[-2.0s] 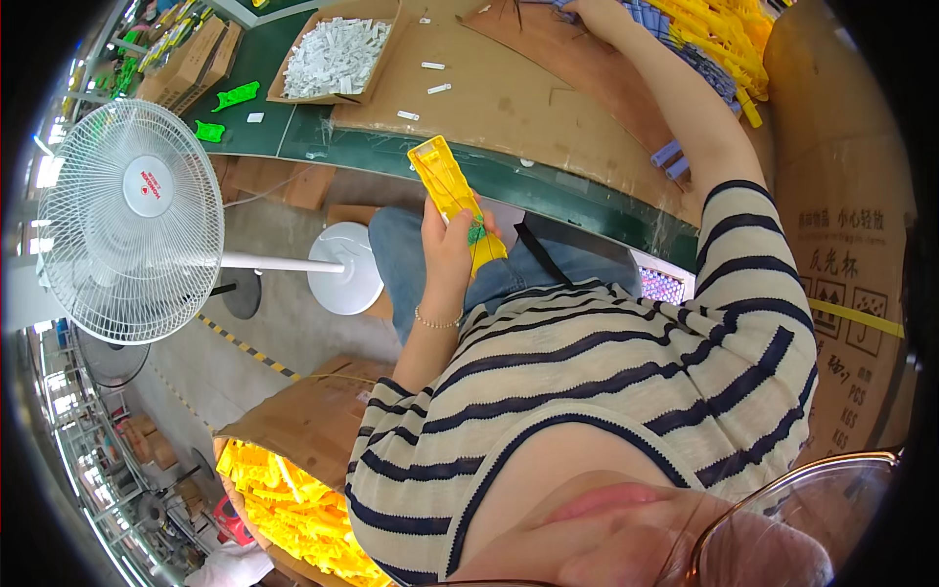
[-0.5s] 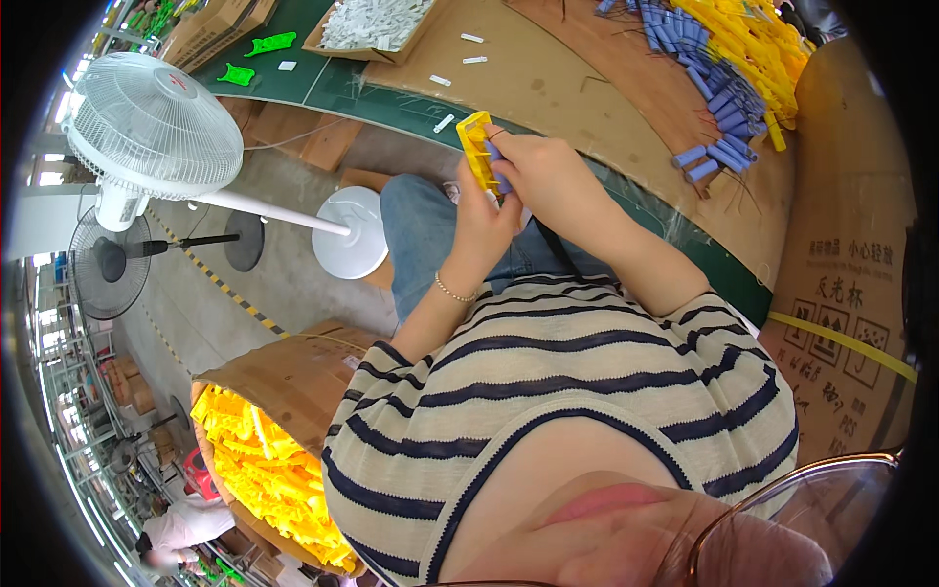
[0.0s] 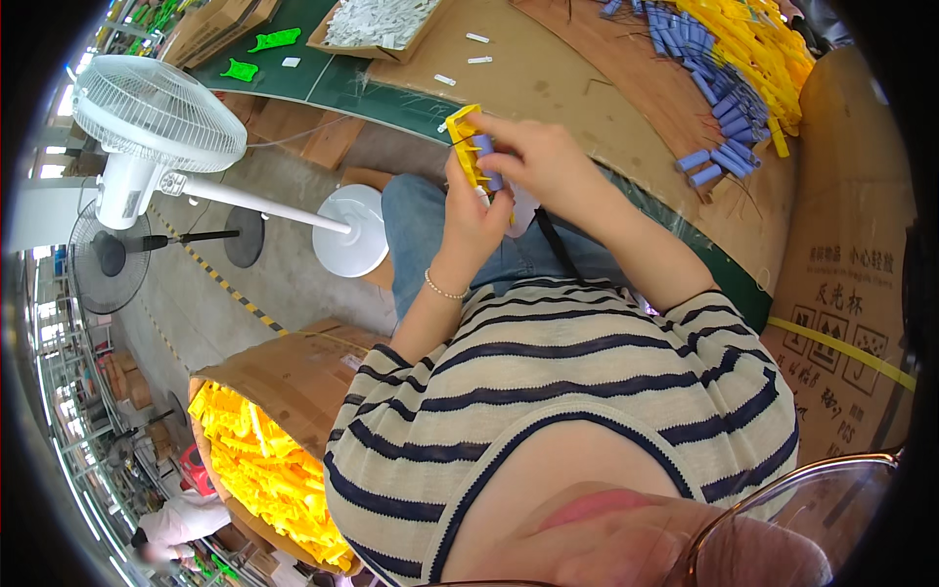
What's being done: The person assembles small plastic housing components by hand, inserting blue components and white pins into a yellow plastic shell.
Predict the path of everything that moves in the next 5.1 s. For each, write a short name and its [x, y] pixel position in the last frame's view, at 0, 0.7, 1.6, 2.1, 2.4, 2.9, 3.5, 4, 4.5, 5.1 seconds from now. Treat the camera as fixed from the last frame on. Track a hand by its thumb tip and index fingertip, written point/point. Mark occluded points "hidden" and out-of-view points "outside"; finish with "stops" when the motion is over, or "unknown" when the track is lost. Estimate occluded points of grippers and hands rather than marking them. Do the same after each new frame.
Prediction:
yellow plastic shell: [469, 150] [444, 174] [419, 159] [481, 170] [501, 186] outside outside stops
blue cylindrical battery with wires: [487, 158] [431, 152] [411, 142] [487, 161] [503, 167] outside outside stops
small white plastic piece: hidden hidden [454, 24] [483, 125] hidden hidden hidden hidden hidden hidden
left hand: [506, 185]/[475, 144] [455, 167]/[454, 150] [437, 162]/[437, 144] [510, 183]/[500, 163] [520, 194]/[513, 172] [457, 193]/[468, 174] [446, 217]/[452, 209] [447, 311]/[463, 298] [444, 308]/[458, 295] [447, 264]/[458, 254]
right hand: [498, 168]/[486, 115] [428, 32]/[430, 30] [458, 30]/[440, 24] [496, 127]/[496, 118] [506, 127]/[492, 110] outside outside [634, 278]/[623, 270] [639, 296]/[627, 289] [642, 267]/[628, 262]

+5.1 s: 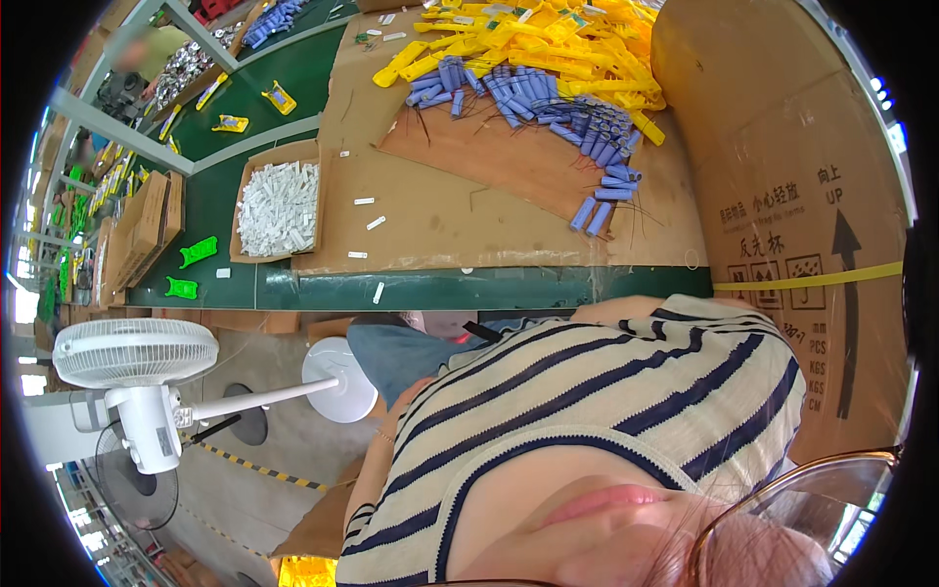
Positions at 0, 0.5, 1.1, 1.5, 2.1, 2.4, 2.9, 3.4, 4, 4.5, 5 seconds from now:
yellow plastic shell: hidden hidden outside [386, 224] [328, 255] [322, 258] [312, 258] [312, 262] [318, 272] [391, 250] [407, 249]
left hand: [432, 395]/[436, 382] [473, 362]/[479, 351] [444, 340]/[447, 338] [396, 235]/[392, 201] [326, 262]/[318, 229] [317, 263]/[308, 231] [315, 263]/[300, 235] [329, 253]/[286, 244] [339, 247]/[275, 268] [400, 263]/[374, 224] [417, 271]/[404, 236]
right hand: [578, 325]/[567, 325] [576, 23]/[579, 10] outside [372, 226]/[376, 190] [429, 309]/[392, 298] [436, 309]/[406, 291] [423, 248]/[412, 241] [447, 267]/[426, 257] [433, 271]/[414, 266] [435, 210]/[418, 194] [411, 223]/[412, 220]

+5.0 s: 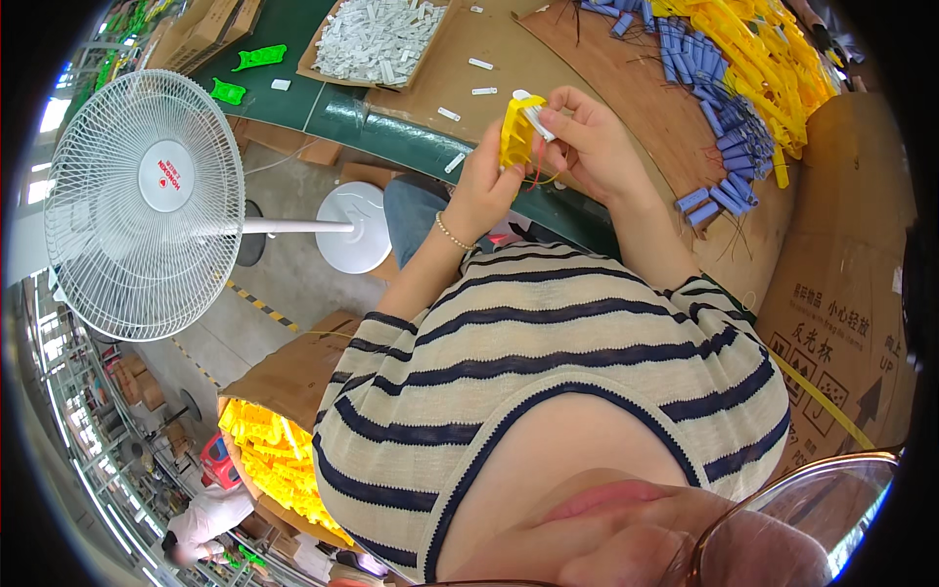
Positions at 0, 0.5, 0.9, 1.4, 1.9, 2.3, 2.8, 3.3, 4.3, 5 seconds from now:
yellow plastic shell: [516, 135] [527, 157] [528, 165] [466, 132] [457, 124] [459, 127] [461, 146] [498, 125] [501, 145] [449, 164]
blue cylindrical battery with wires: hidden hidden hidden hidden hidden hidden [607, 30] [523, 121] [500, 124] [438, 142]
left hand: [517, 163]/[518, 120] [520, 166]/[535, 152] [526, 163]/[549, 163] [451, 133]/[483, 118] [451, 126]/[465, 108] [479, 138]/[470, 113] [478, 153]/[475, 126] [517, 141]/[513, 116] [504, 156]/[510, 123] [439, 160]/[437, 142]
right hand: [545, 114]/[544, 111] [550, 119]/[546, 87] [545, 112]/[532, 105] [526, 98]/[529, 93] [494, 159]/[503, 159] [494, 164]/[501, 161] [614, 11]/[622, 15] [532, 125]/[528, 102] [495, 122]/[486, 122] [427, 10]/[424, 4]

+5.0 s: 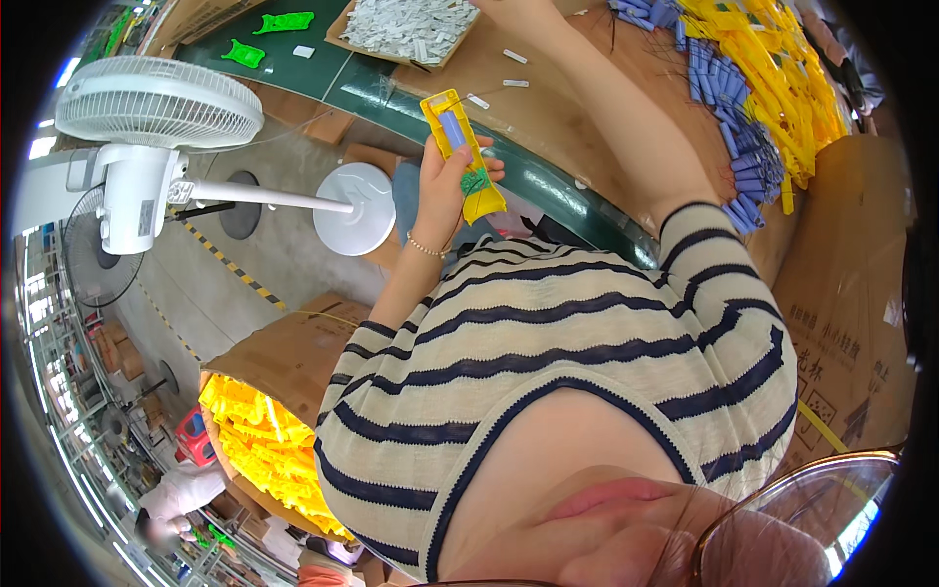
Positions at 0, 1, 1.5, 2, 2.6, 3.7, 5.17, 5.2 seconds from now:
yellow plastic shell: [462, 154] [476, 136] [489, 131] [509, 136] [515, 155] outside hidden hidden
blue cylindrical battery with wires: [453, 131] [469, 115] [490, 124] [513, 141] [521, 142] outside hidden hidden
small white plastic piece: hidden [533, 39] [579, 66] [579, 88] [525, 110] hidden hidden hidden
left hand: [466, 146]/[464, 127] [471, 131]/[467, 105] [511, 142]/[500, 117] [535, 166]/[523, 130] [532, 167]/[525, 143] [413, 151]/[410, 130] [499, 134]/[468, 52] [492, 132]/[458, 51]
right hand: outside [537, 59]/[522, 35] [594, 73]/[589, 63] [597, 88]/[593, 80] [538, 108]/[537, 89] outside [575, 207]/[534, 172] [576, 228]/[533, 198]

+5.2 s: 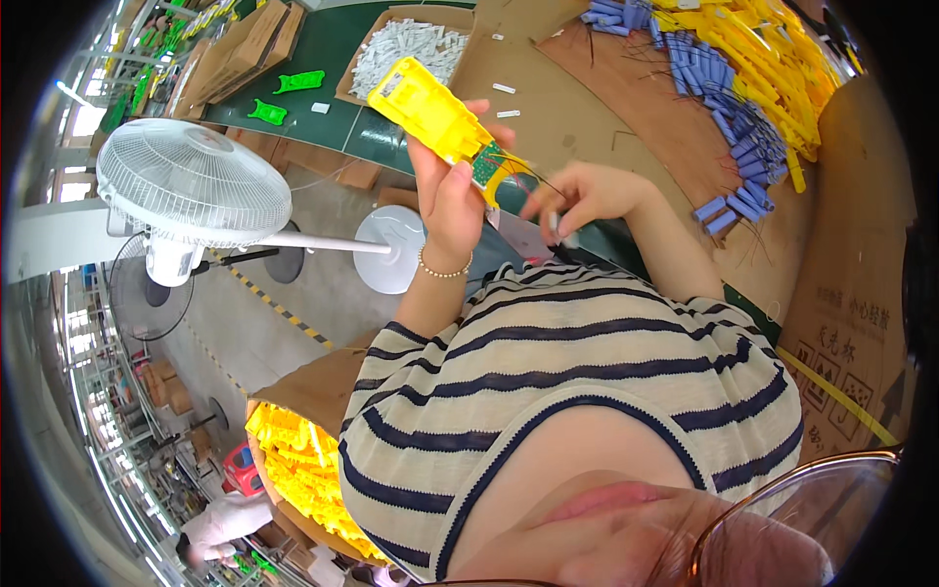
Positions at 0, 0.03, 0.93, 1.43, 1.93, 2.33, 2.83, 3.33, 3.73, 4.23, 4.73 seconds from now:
yellow plastic shell: [443, 128] [436, 129] [531, 149] [542, 167] [522, 147] [521, 147] [549, 150] [543, 185] [534, 162] [508, 143] [493, 148]
left hand: [469, 166]/[433, 101] [463, 165]/[426, 101] [513, 176]/[523, 138] [533, 186]/[552, 167] [513, 153]/[536, 144] [512, 152]/[531, 135] [513, 164]/[504, 140] [538, 192]/[525, 148] [549, 188]/[525, 136] [509, 169]/[492, 126] [505, 165]/[495, 137]
right hand: [562, 220]/[523, 194] [568, 240]/[528, 218] [557, 140]/[548, 154] [552, 145]/[542, 110] [535, 145]/[544, 119] [527, 158]/[533, 129] [554, 160]/[538, 108] [556, 201]/[531, 135] [533, 153]/[534, 109] [535, 156]/[539, 153] [522, 185]/[522, 179]

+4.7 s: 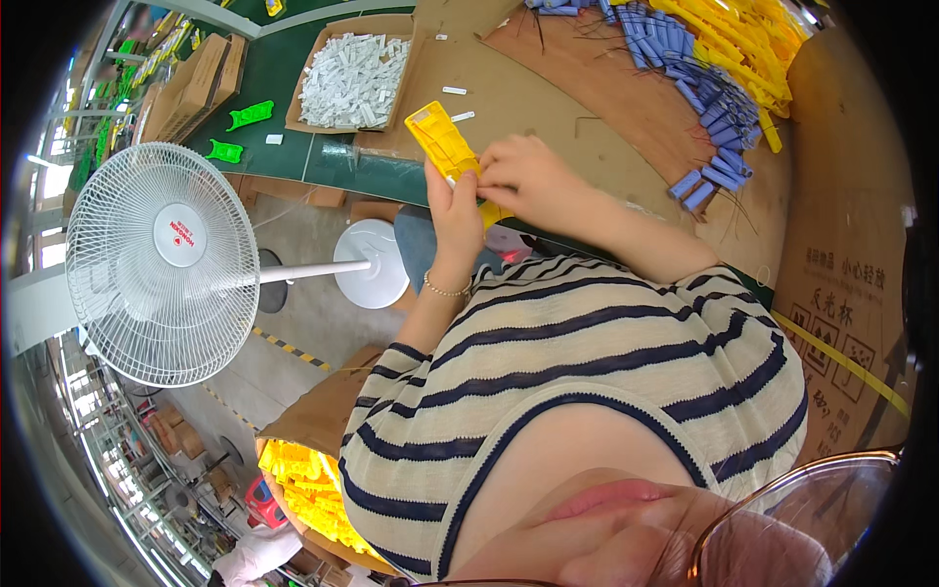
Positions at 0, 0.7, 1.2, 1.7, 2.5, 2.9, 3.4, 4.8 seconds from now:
yellow plastic shell: [452, 156] [456, 163] [468, 140] [463, 143] [450, 162] [415, 152] [423, 152] [460, 149]
blue cylindrical battery with wires: hidden [517, 30] [488, 137] [476, 143] [453, 152] [474, 156] [466, 187] [473, 148]
left hand: [467, 171]/[453, 143] [473, 175]/[459, 145] [492, 162]/[471, 130] [491, 170]/[466, 131] [474, 188]/[446, 140] [433, 171]/[399, 138] [435, 171]/[415, 139] [488, 176]/[455, 141]
right hand: [487, 190]/[486, 184] [529, 33]/[530, 26] [496, 150]/[490, 130] [481, 148]/[481, 138] [453, 163]/[459, 158] [457, 166]/[461, 160] [462, 196]/[466, 185] [471, 149]/[466, 131]

